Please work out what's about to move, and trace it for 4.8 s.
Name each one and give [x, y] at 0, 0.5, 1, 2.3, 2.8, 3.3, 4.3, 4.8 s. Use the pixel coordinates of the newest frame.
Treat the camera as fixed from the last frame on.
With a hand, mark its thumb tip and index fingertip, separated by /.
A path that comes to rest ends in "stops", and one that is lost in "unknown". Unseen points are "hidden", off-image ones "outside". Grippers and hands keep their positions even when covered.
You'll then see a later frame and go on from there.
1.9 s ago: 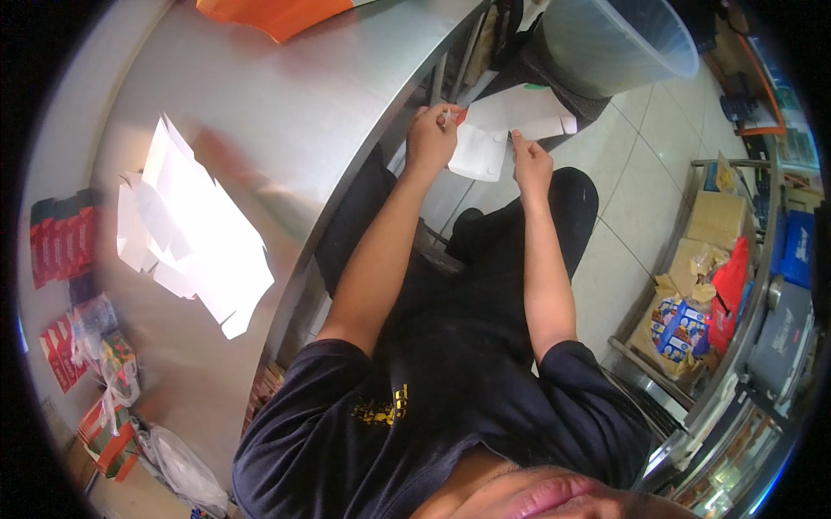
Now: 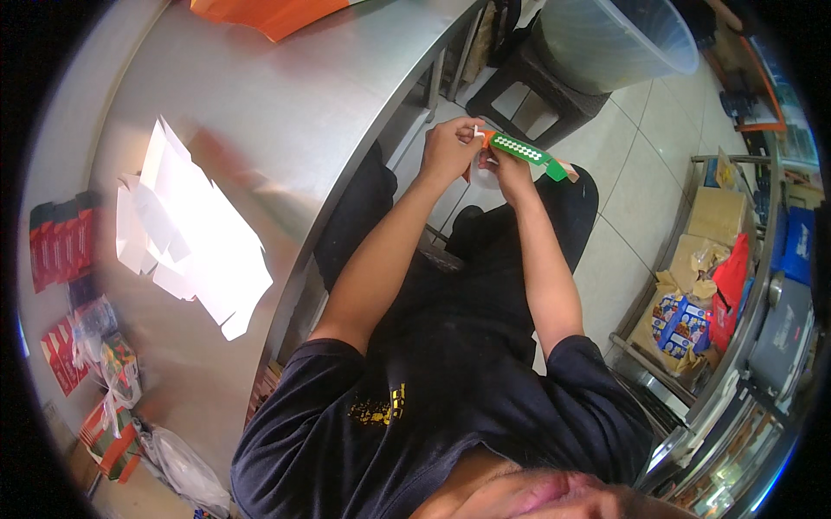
orange, green and yellow paper food box: [514, 153] [512, 146] [507, 142] [450, 163] stops
left hand: [481, 137]/[480, 122] [485, 130]/[480, 117] [487, 141]/[482, 123] [462, 122]/[444, 111] [468, 128]/[467, 127] [469, 129]/[469, 128] stops
right hand: [492, 139]/[481, 138] [495, 131]/[487, 131] [489, 140]/[485, 138] [481, 136]/[486, 121] [483, 132]/[485, 127] [483, 131]/[478, 129] stops

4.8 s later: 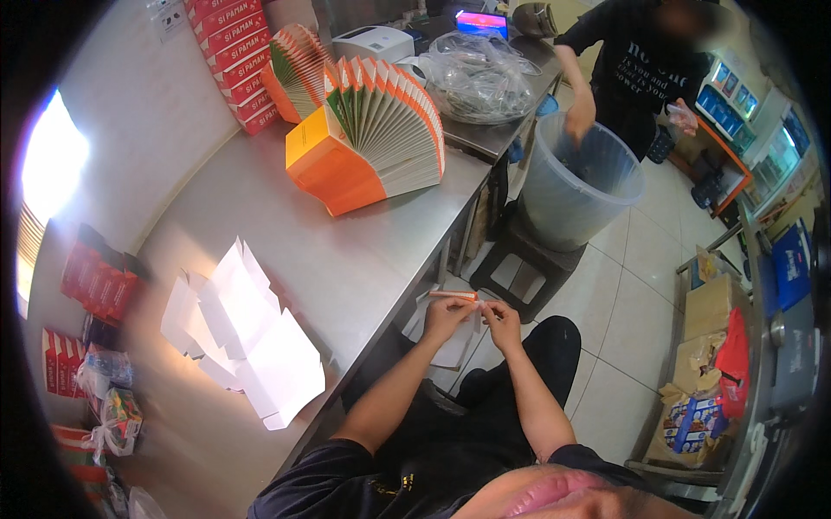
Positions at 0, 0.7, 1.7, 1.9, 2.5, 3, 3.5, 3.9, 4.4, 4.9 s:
orange, green and yellow paper food box: [457, 333] [456, 335] [455, 341] [457, 342] [469, 330] [473, 340] [482, 336] [484, 337] [484, 336] [479, 343]
left hand: [474, 305]/[473, 306] [470, 303]/[474, 299] [472, 309]/[474, 307] [470, 309]/[471, 307] [453, 292]/[449, 286] [466, 301]/[464, 294] [474, 302]/[471, 299] [472, 300]/[472, 297] [477, 306]/[471, 297] [480, 306]/[469, 300]
right hand: [482, 305]/[479, 304] [482, 304]/[479, 306] [476, 307]/[485, 313] [475, 309]/[485, 312] [499, 301]/[506, 305] [488, 300]/[485, 305] [479, 305]/[480, 303] stops

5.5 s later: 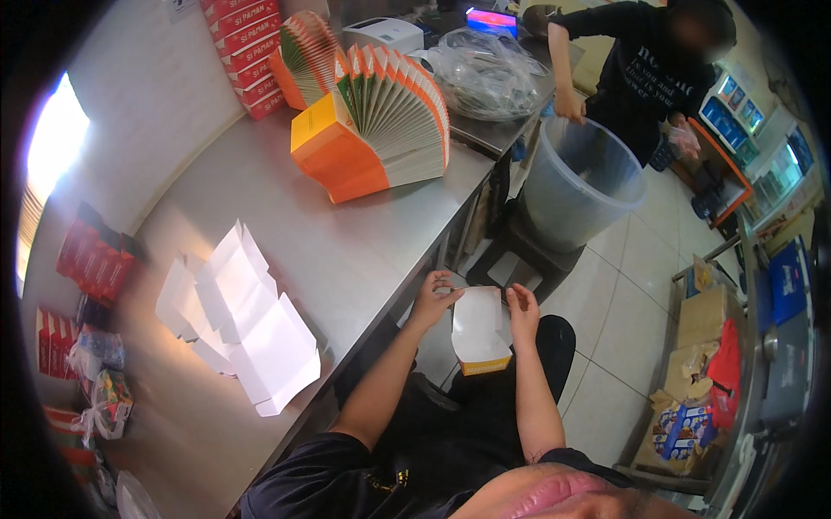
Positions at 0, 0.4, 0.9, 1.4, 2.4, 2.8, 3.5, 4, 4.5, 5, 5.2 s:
orange, green and yellow paper food box: [480, 331] [471, 347] [479, 332] [469, 313] [467, 328] [469, 320] [459, 311] [379, 345] [276, 127] [313, 109] [322, 97]
left hand: [463, 292]/[452, 274] [471, 304]/[470, 299] [479, 314]/[477, 332] [460, 293]/[454, 294] [469, 315]/[471, 308] [469, 311]/[451, 280] [473, 320]/[441, 273] [405, 371]/[385, 309] [274, 140]/[260, 87] [299, 133]/[309, 73] [315, 127]/[317, 78]
right hand: [510, 291]/[511, 287] [485, 305]/[478, 304] [507, 295]/[493, 296] [482, 308]/[479, 315] [475, 318]/[479, 303] [479, 308]/[483, 298] [472, 312]/[481, 308] [477, 312]/[469, 311] [447, 336]/[448, 323] [441, 345]/[442, 329] [435, 347]/[437, 329]

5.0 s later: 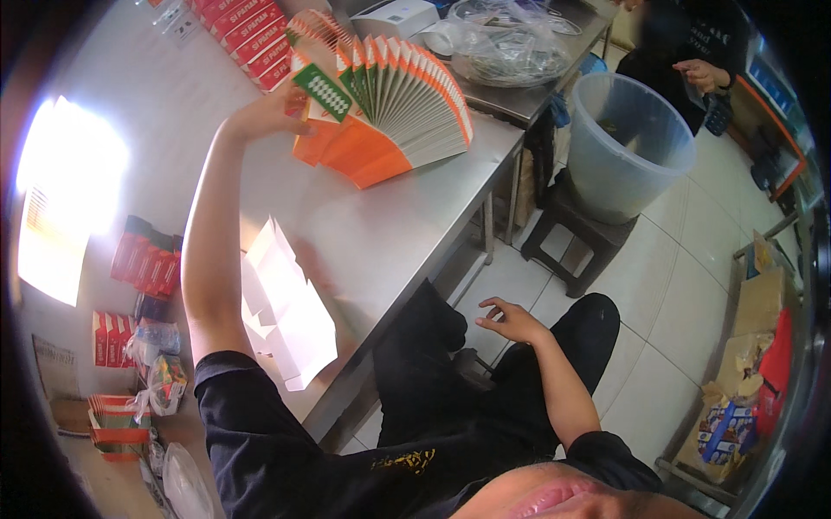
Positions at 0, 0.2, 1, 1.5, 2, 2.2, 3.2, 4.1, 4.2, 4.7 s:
orange, green and yellow paper food box: [321, 104] [327, 91] [333, 82] [351, 104] hidden hidden hidden hidden hidden hidden
orange, green and yellow paper food box: [288, 305] [288, 305] [288, 305] [288, 305] [288, 305] [288, 305] [508, 319] [486, 313] [483, 320] [491, 280]
left hand: [308, 130]/[311, 71] [322, 122]/[320, 73] [359, 115]/[349, 70] [395, 122]/[378, 59] [367, 158]/[368, 123] [352, 148]/[343, 117] [492, 387]/[489, 388] [496, 269]/[497, 270] [504, 276]/[506, 279] [490, 263]/[492, 263]
right hand: [478, 324]/[483, 306] [472, 325]/[478, 307] [471, 328]/[478, 312] [468, 333]/[475, 315] [483, 331]/[489, 315] [476, 327]/[482, 310] [570, 276]/[545, 268] [513, 279]/[519, 273] [523, 274]/[529, 272] [500, 286]/[508, 275]

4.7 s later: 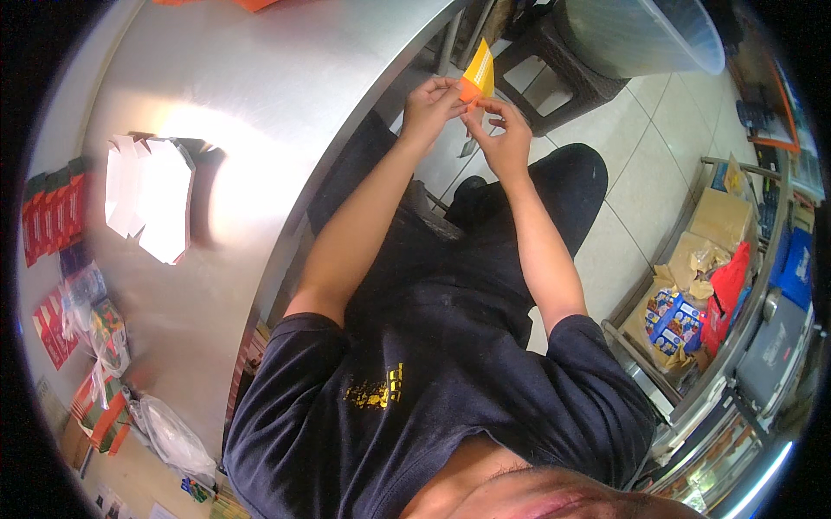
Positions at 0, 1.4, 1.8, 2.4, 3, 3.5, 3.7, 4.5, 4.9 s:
orange, green and yellow paper food box: [471, 104] [467, 156] [460, 149] [451, 151] [466, 130] [477, 141] [473, 134] [481, 130] [476, 151]
left hand: [459, 83]/[460, 84] [479, 111]/[481, 111] [479, 112]/[479, 109] [477, 118]/[473, 111] [450, 84]/[444, 78] [477, 96]/[479, 94] [476, 95]/[476, 92] [482, 104]/[482, 96] [488, 115]/[466, 107]
right hand: [472, 113]/[483, 101] [496, 112]/[496, 112] [489, 115]/[493, 113] [483, 117]/[486, 117] [518, 108]/[521, 110] [510, 99]/[512, 102] [494, 108]/[498, 105] [492, 108]/[490, 105] [482, 118]/[480, 111]

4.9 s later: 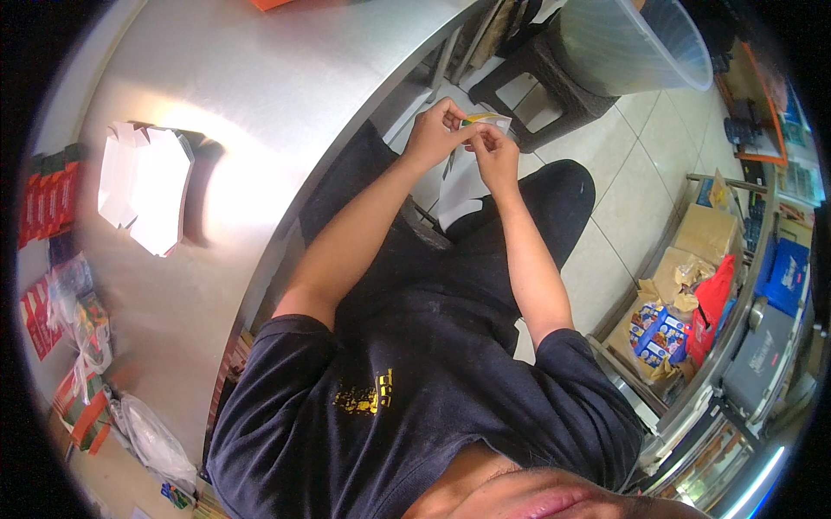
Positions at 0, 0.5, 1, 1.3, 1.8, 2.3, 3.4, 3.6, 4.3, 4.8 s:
orange, green and yellow paper food box: [467, 162] [502, 108] [469, 127] [447, 137] [448, 130] [445, 134] [484, 120] [492, 117] [500, 112] [503, 133]
left hand: [480, 129]/[459, 120] [445, 111]/[439, 87] [469, 129]/[440, 101] [463, 113]/[454, 115] [478, 129]/[477, 130] [474, 128]/[475, 129] [464, 113]/[450, 98] [448, 108]/[438, 101] [459, 114]/[460, 110] [473, 123]/[468, 114]
right hand: [474, 132]/[472, 126] [461, 128]/[457, 136] [497, 145]/[503, 125] [466, 145]/[467, 127] [493, 124]/[487, 134] [484, 127]/[482, 135] [496, 128]/[505, 131] [502, 124]/[511, 130] [503, 122]/[509, 132] [483, 127]/[481, 125]

